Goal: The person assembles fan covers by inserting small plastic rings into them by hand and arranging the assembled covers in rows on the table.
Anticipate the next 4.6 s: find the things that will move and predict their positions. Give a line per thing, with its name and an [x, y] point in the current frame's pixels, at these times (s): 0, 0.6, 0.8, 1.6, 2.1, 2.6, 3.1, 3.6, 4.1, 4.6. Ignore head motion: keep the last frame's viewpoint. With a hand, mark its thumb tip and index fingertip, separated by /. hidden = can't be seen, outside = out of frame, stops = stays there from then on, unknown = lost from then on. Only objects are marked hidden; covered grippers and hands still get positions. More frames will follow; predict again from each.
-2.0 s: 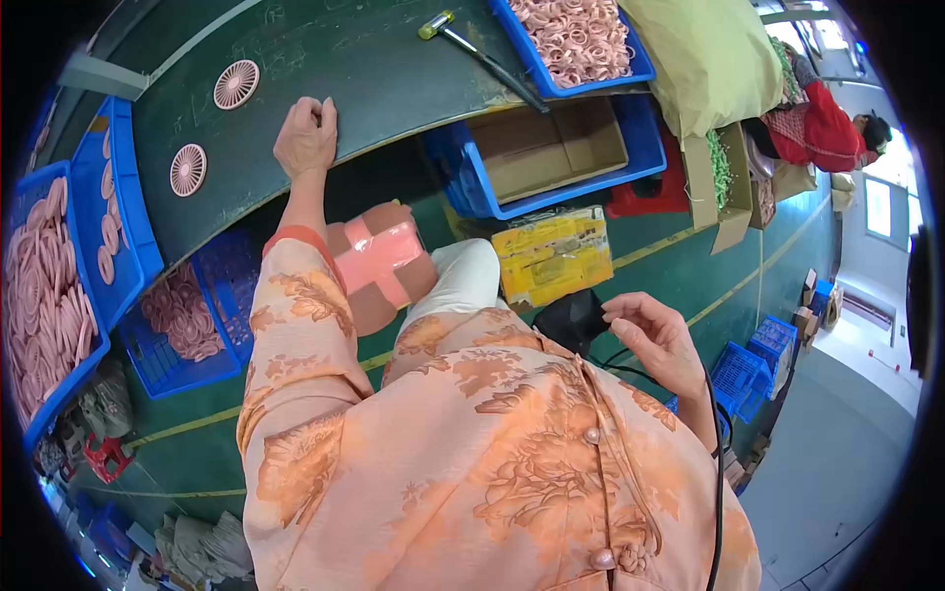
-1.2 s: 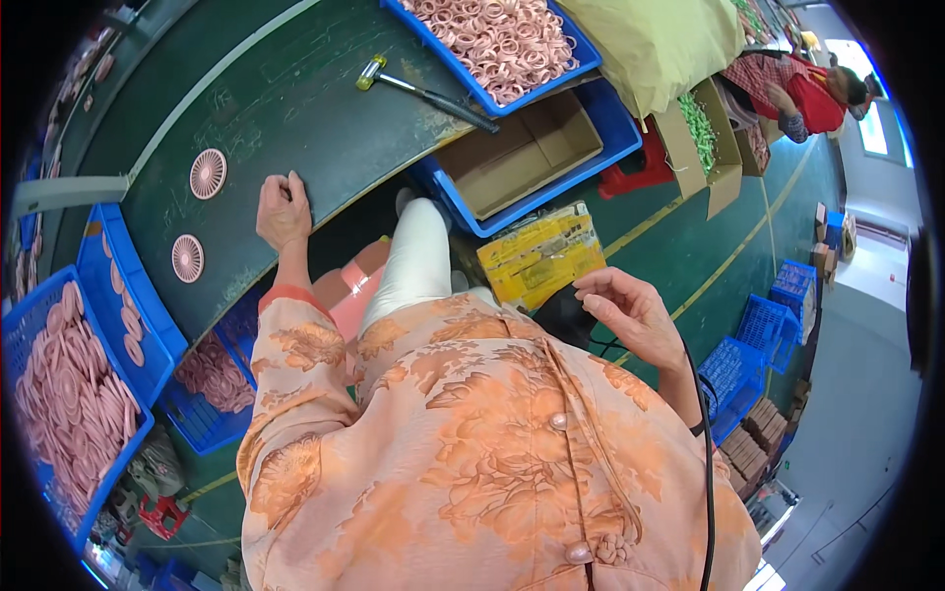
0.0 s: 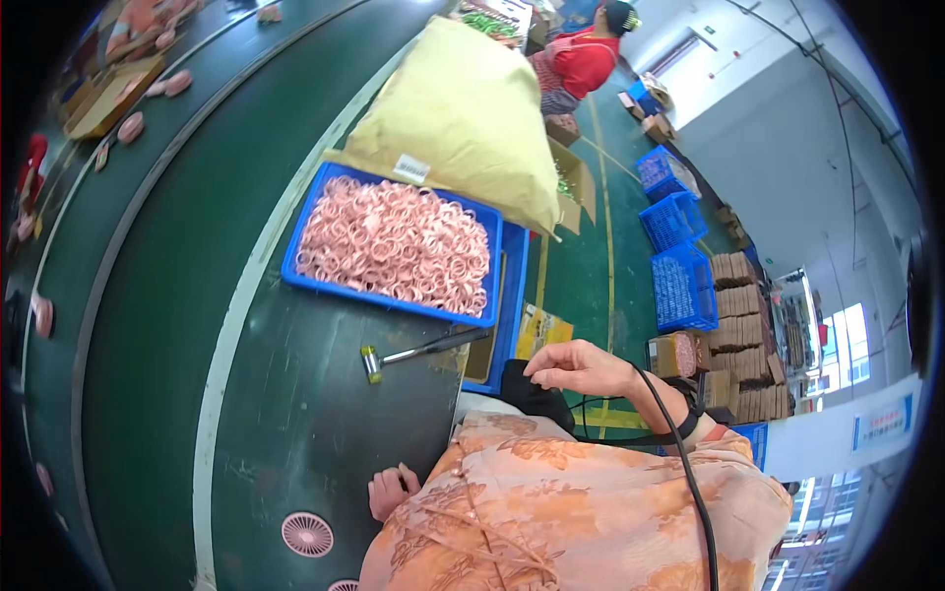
black bag with strap: [532, 393] [533, 398] [541, 406] [593, 383] [559, 381] [539, 367] [541, 369] [539, 365] [560, 374] [541, 367]
left hand: [399, 465]/[400, 479] [391, 462]/[394, 478] [387, 460]/[388, 476] [377, 458]/[378, 476] [375, 459]/[375, 475] [370, 460]/[366, 476] stops
right hand: [538, 380]/[527, 377] [548, 373]/[544, 374] [562, 371]/[559, 370] [584, 322]/[574, 315] [548, 355]/[538, 353] [536, 426]/[528, 427] [596, 406]/[585, 413] [526, 444]/[528, 446] [593, 342]/[577, 331] [555, 374]/[566, 360]

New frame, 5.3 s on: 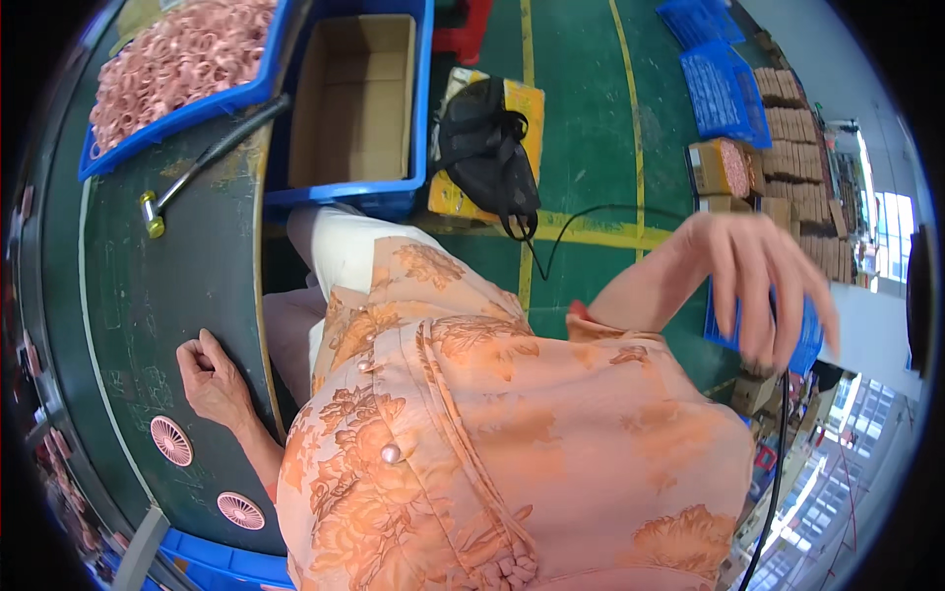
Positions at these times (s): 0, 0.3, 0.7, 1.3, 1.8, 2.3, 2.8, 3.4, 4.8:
bunch of small pink rings: hidden hidden hidden hidden hidden hidden [78, 106] [178, 373] [198, 398]
left hand: [204, 332]/[209, 352] [210, 331]/[214, 350] [214, 326]/[218, 344] [215, 327]/[217, 348] [213, 328]/[217, 349] [219, 323]/[221, 343] [218, 321]/[218, 339] [231, 409]/[219, 418] [219, 436]/[210, 436]
right hand: [805, 341]/[828, 359] [821, 404]/[803, 442] [866, 251]/[808, 340] [153, 235]/[134, 234] [112, 130]/[92, 88] [120, 72]/[130, 46] unknown

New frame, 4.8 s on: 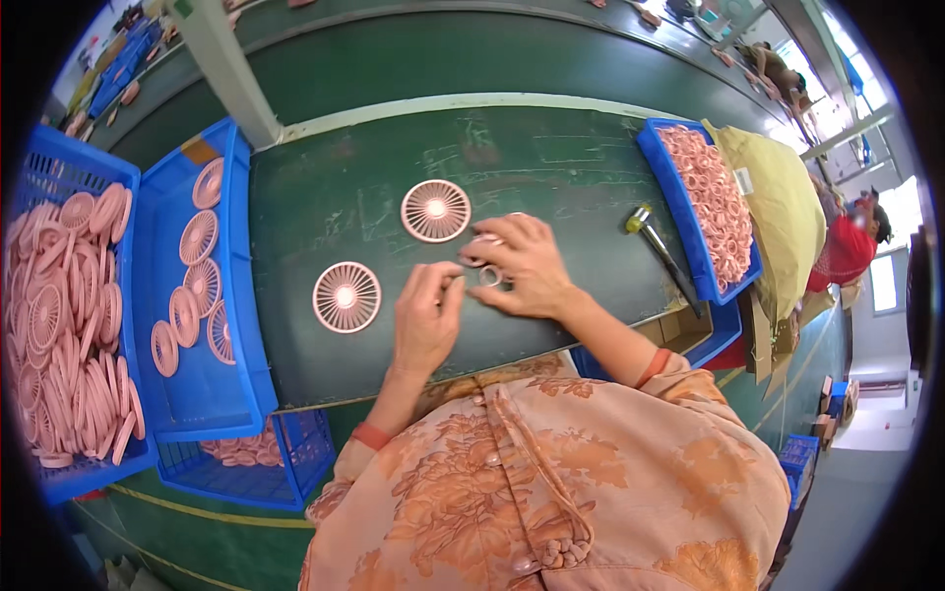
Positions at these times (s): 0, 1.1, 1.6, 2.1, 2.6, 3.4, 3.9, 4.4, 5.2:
small pink ring: hidden hidden hidden hidden hidden [453, 291] [614, 235] [595, 237] [595, 237]
left hand: [454, 284]/[454, 272] [447, 285]/[442, 281] [450, 290]/[445, 284] [453, 287]/[449, 279] [451, 285]/[446, 275] [400, 268]/[438, 235] [383, 406]/[390, 413] [428, 297]/[425, 300] [464, 253]/[458, 255]
right hand: [477, 290]/[470, 256] [689, 253]/[698, 249] [681, 249]/[689, 244] [694, 251]/[702, 245] [688, 250]/[697, 237] [455, 303]/[453, 287] [598, 238]/[602, 238] [588, 303]/[598, 296] [460, 356]/[469, 364]

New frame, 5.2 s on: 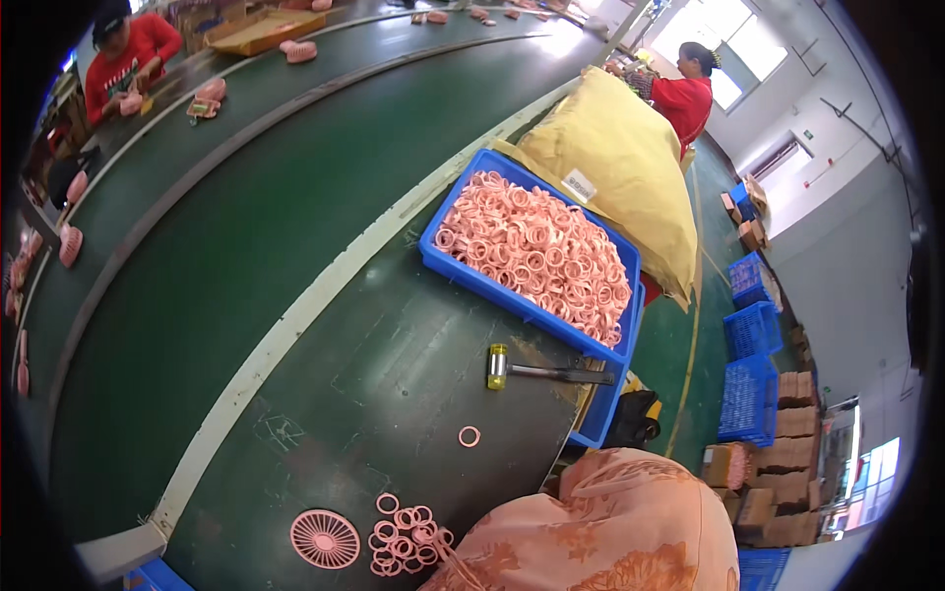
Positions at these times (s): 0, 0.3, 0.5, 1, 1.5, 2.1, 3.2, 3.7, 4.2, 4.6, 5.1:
round pink fan cover: [323, 538] [323, 538] [323, 538] [323, 538] [309, 533] [354, 553] [378, 533] [396, 528] [392, 528] [418, 549] [395, 547]
small pink ring: [468, 436] [468, 436] [468, 436] [468, 436] [443, 427] [440, 450] [390, 560] [406, 554] [399, 554] hidden hidden
left hand: [354, 455]/[351, 457] [371, 471]/[366, 472] [417, 563]/[411, 566] outside [321, 536]/[271, 538] [353, 554]/[339, 543] [368, 560]/[369, 539] [380, 550]/[384, 527] [371, 550]/[379, 529] [379, 548]/[395, 540] [394, 556]/[381, 541]
right hand: [424, 495]/[434, 490] [501, 447]/[509, 441] [513, 444]/[519, 437] [504, 486]/[495, 479] [441, 435]/[436, 422] [440, 447]/[433, 444] [395, 553]/[379, 552] [412, 546]/[398, 545] [408, 543]/[393, 546] [432, 567]/[421, 561] [475, 420]/[473, 385]

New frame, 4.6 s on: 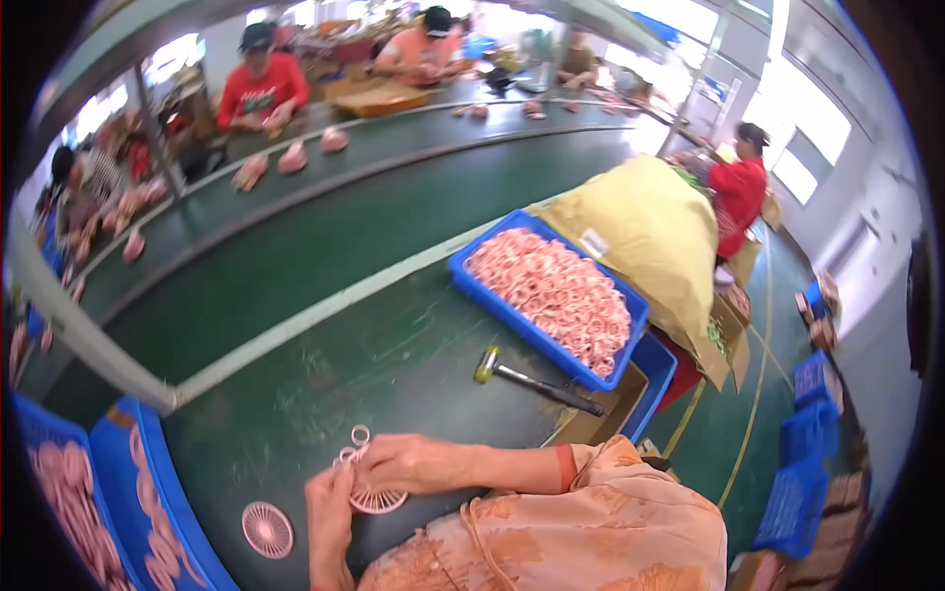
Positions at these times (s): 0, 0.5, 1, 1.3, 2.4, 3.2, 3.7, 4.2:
yellow-headed mallet: [540, 387] [540, 387] [563, 337] [600, 285] stops
round pink fan cover: [378, 485] [362, 468] [364, 458] [367, 457] [394, 460] [409, 285] stops
round pink fan cover: [267, 529] [267, 529] [267, 529] [267, 529] [267, 529] [267, 514] [274, 535] [300, 467]
small pink ring: hidden hidden hidden hidden hidden [360, 422] [373, 412] [347, 439]
left hand: [347, 464]/[365, 470] [354, 467]/[352, 455] [355, 457]/[352, 448] [356, 456]/[354, 448] [387, 464]/[381, 447] [289, 513]/[239, 496] [289, 520]/[259, 515] [277, 463]/[286, 461]
right hand: [378, 492]/[372, 484] [474, 388]/[481, 355] [558, 341]/[564, 332] [587, 276]/[591, 269] [384, 452]/[386, 452] [383, 402]/[373, 393] [377, 425]/[379, 421] [357, 442]/[340, 426]

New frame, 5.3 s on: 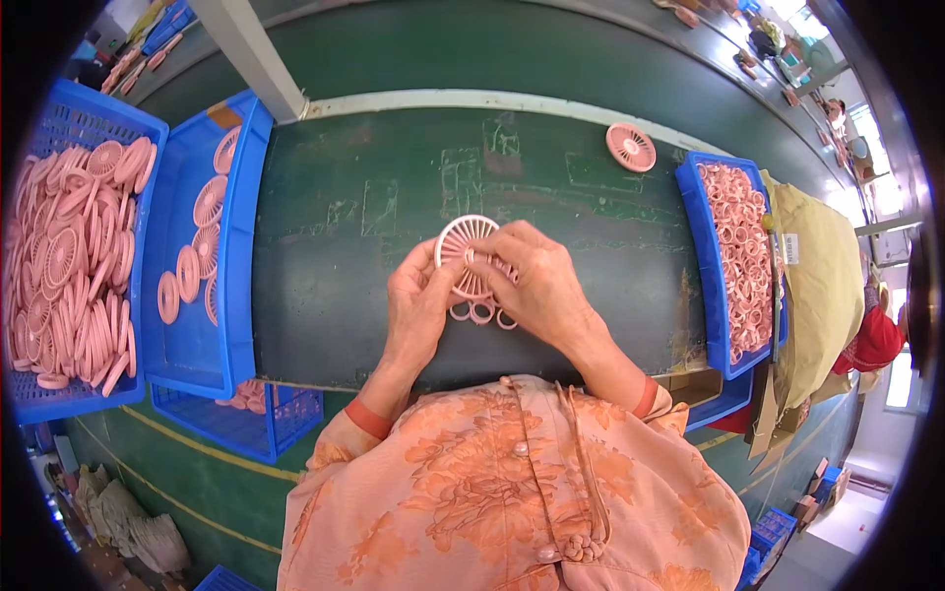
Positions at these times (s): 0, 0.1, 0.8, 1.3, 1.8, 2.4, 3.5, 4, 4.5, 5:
round pink fan cover: [471, 256] [478, 255] [500, 247] [563, 154] [572, 143] stops
round pink fan cover: [210, 201] [210, 201] [210, 201] [210, 201] [210, 201] [204, 211] [464, 267] [471, 297] [500, 162] [510, 133]
small pink ring: hidden hidden hidden [519, 291] [562, 285] [537, 254] [467, 270] hidden hidden hidden
small pink ring: hidden hidden hidden hidden [542, 236] [542, 236] [542, 236] [542, 236] [546, 234] [583, 234]
left hand: [455, 256]/[465, 244] [464, 260]/[469, 245] [493, 240]/[489, 232] [560, 164]/[563, 148] [551, 172]/[549, 141] [216, 217]/[191, 212] [440, 259]/[460, 253] [449, 264]/[468, 277] [500, 181]/[495, 156] [470, 157]/[463, 125]
right hand: [477, 265]/[478, 248] [481, 268]/[482, 255] [512, 273]/[523, 214] [526, 306]/[528, 295] [562, 296]/[565, 294] [544, 264]/[530, 234] [472, 283]/[470, 256] [484, 308]/[469, 293] [548, 241]/[561, 214] [588, 229]/[584, 231]

